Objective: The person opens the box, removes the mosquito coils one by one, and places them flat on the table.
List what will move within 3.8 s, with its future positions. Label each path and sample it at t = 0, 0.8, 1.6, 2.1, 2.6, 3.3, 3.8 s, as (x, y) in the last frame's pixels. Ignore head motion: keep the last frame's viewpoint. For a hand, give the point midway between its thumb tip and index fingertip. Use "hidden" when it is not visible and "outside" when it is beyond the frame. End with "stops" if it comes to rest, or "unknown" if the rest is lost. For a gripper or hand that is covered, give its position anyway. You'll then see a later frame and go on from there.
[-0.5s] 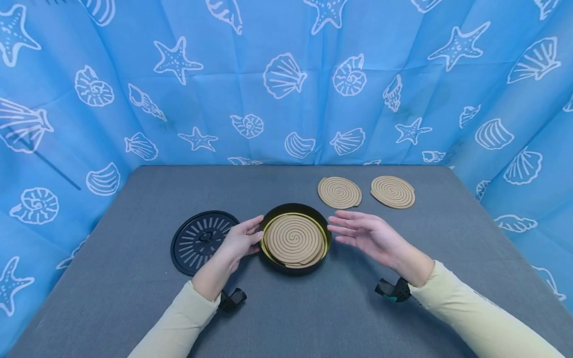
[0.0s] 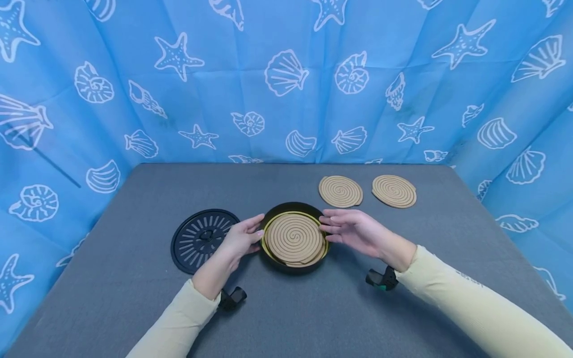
tan spiral mosquito coil: (295, 236) (291, 237) (290, 238) (290, 238) (290, 237) (306, 225) (325, 214)
right hand: (333, 215) (324, 211) (319, 211) (307, 218) (304, 226) (325, 215) (346, 207)

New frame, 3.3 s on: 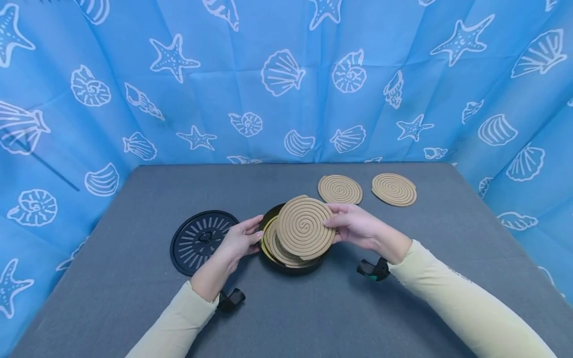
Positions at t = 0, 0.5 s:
tan spiral mosquito coil: (304, 226) (324, 214)
right hand: (324, 216) (344, 207)

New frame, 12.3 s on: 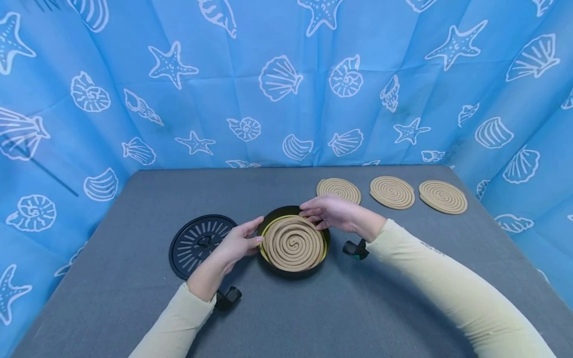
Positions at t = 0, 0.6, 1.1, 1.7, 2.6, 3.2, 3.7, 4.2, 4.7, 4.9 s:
tan spiral mosquito coil: (294, 244) (293, 244) (294, 242) (293, 238) (325, 223) (351, 227) (364, 228) (362, 237) (356, 243) (355, 244)
right hand: (309, 208) (304, 210) (298, 219) (299, 215) (336, 200) (359, 204) (371, 207) (369, 216) (358, 221) (359, 216)

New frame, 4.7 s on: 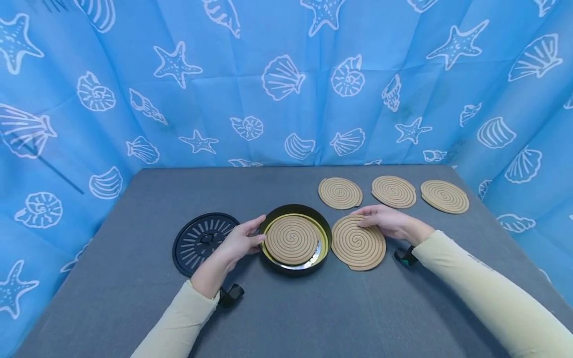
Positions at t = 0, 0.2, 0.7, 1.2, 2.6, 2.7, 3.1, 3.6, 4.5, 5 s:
right hand: (359, 219) (361, 215) (372, 204) (371, 201) (324, 211) (323, 211) (320, 212) stops

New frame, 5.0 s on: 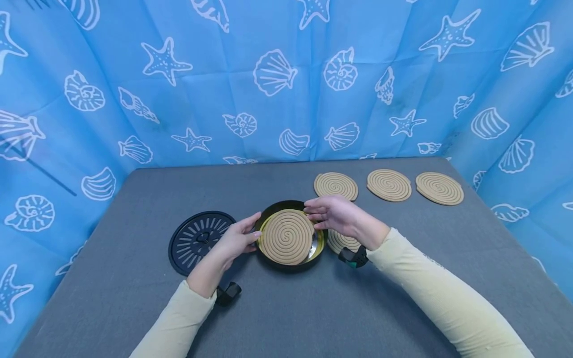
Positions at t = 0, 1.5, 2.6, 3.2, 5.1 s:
tan spiral mosquito coil: (286, 236) (292, 231) (342, 216) (367, 208) (408, 224)
right hand: (312, 204) (306, 222) (360, 204) (385, 196) (424, 215)

